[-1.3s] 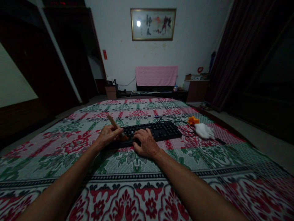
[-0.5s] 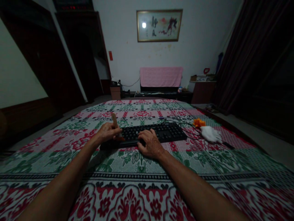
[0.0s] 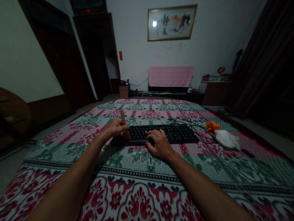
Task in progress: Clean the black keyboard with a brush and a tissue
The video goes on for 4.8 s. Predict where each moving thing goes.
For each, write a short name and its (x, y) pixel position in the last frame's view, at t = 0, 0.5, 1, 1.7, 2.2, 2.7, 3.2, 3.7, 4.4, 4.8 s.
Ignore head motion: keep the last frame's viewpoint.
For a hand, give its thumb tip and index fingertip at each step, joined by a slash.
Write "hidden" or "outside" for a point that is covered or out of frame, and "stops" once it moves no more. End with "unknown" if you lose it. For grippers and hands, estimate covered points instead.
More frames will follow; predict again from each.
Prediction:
wooden-handled brush: (125, 125) (122, 125) (113, 124) (124, 126) (120, 126) (122, 130) (120, 130) (124, 131) (118, 127) (119, 129)
left hand: (129, 128)/(127, 131) (124, 128)/(123, 130) (116, 127)/(114, 128) (126, 130)/(125, 132) (121, 131)/(122, 132) (124, 133)/(123, 135) (123, 134)/(122, 135) (127, 134)/(127, 134) (123, 129)/(122, 130) (123, 132)/(121, 133)

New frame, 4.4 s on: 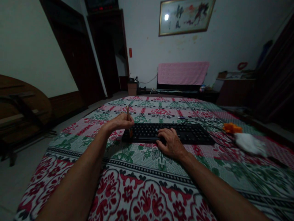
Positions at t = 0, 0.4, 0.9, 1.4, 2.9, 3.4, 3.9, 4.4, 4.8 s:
wooden-handled brush: (130, 123) (130, 126) (126, 121) (126, 125) (123, 122) (125, 121) (121, 120) stops
left hand: (134, 126)/(133, 126) (134, 128)/(132, 129) (129, 124)/(129, 124) (130, 129)/(128, 129) (125, 125)/(124, 126) (128, 123)/(126, 125) (124, 122)/(122, 123) (127, 121)/(126, 124) (125, 120)/(123, 122)

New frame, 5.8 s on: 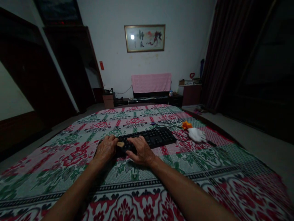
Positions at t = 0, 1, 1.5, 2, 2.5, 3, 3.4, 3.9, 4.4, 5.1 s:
wooden-handled brush: (116, 143) (125, 142) (123, 141) (126, 143) (131, 142) (161, 128) (170, 130) (175, 130) (175, 130) (179, 132)
left hand: (116, 144)/(118, 144) (112, 141)/(117, 135) (109, 141)/(111, 135) (119, 144)/(122, 143) (120, 143)/(124, 137) (112, 142)/(113, 141) (112, 141)/(113, 142) (108, 139)/(107, 139) (108, 140)/(108, 140) (126, 147)/(128, 143)
right hand: (127, 153)/(127, 141) (132, 147)/(131, 147) (133, 145)/(130, 144) (129, 145)/(127, 144) (130, 144)/(127, 143) (160, 127)/(156, 124) (169, 130)/(168, 130) (174, 129)/(172, 129) (173, 130)/(171, 130) (182, 129)/(181, 122)

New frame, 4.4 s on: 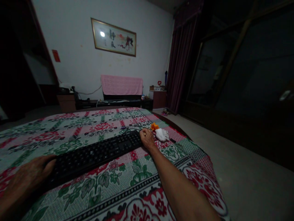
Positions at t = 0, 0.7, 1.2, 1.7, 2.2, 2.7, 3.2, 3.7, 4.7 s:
white tissue: (164, 135) (164, 135) (165, 134) (136, 127) (102, 155) (103, 153) (102, 155) (100, 152) (99, 150)
left hand: (55, 158)/(57, 158) (86, 162)/(89, 156) (87, 162)/(89, 156) (89, 161)/(93, 154) (97, 159)/(99, 156) (94, 163)/(98, 161) (99, 159)/(102, 151) (98, 156)/(99, 146) (96, 154)/(99, 147)
right hand: (142, 133)/(141, 133) (151, 130)/(149, 124) (164, 132)/(165, 131) (138, 123)/(137, 124) (102, 149)/(101, 150) (107, 144)/(105, 146) (105, 145)/(104, 146) (105, 144)/(102, 149) (104, 148)/(100, 149)

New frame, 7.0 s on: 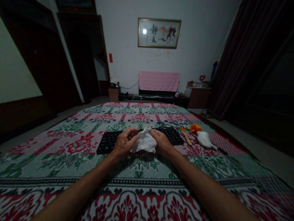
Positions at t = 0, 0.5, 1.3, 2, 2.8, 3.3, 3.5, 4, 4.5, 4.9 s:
white tissue: (144, 141) (144, 136) (142, 142) (139, 142) (142, 141) (143, 143) (144, 140) (140, 136) (142, 141) (142, 139)
left hand: (140, 137)/(140, 132) (141, 141)/(142, 141) (140, 137)/(140, 139) (136, 137)/(137, 138) (141, 142)/(142, 129) (140, 139)/(143, 134) (139, 137)/(140, 135) (135, 135)/(136, 131) (136, 138)/(134, 137) (135, 137)/(134, 137)
right hand: (149, 131)/(147, 132) (148, 131)/(144, 133) (142, 138)/(145, 138) (149, 130)/(149, 132) (149, 130)/(147, 132) (149, 130)/(148, 130) (152, 126)/(146, 128) (149, 137)/(146, 127) (152, 137)/(154, 138) (155, 127)/(146, 132)

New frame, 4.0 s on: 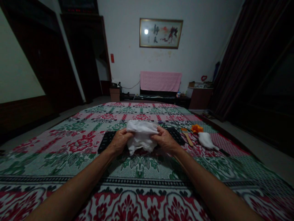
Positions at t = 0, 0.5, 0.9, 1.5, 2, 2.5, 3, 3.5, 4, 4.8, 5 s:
white tissue: (142, 136) (143, 141) (143, 139) (145, 138) (143, 142) (141, 137) (144, 142) (143, 142) (143, 142) (146, 134) (146, 136)
left hand: (136, 135)/(137, 131) (137, 137)/(135, 137) (136, 137)/(135, 137) (135, 137)/(137, 126) (140, 138)/(141, 135) (137, 135)/(133, 127) (140, 139)/(142, 133) (140, 142)/(143, 135) (140, 140)/(141, 138) (139, 141)/(144, 139) (139, 145)/(147, 140)
right hand: (150, 137)/(147, 127) (153, 137)/(155, 138) (156, 127)/(148, 133) (151, 137)/(148, 133) (150, 132)/(146, 129) (147, 136)/(150, 127) (146, 143)/(144, 133) (149, 139)/(144, 137) (147, 137)/(145, 139) (147, 133)/(143, 134) (147, 135)/(144, 135)

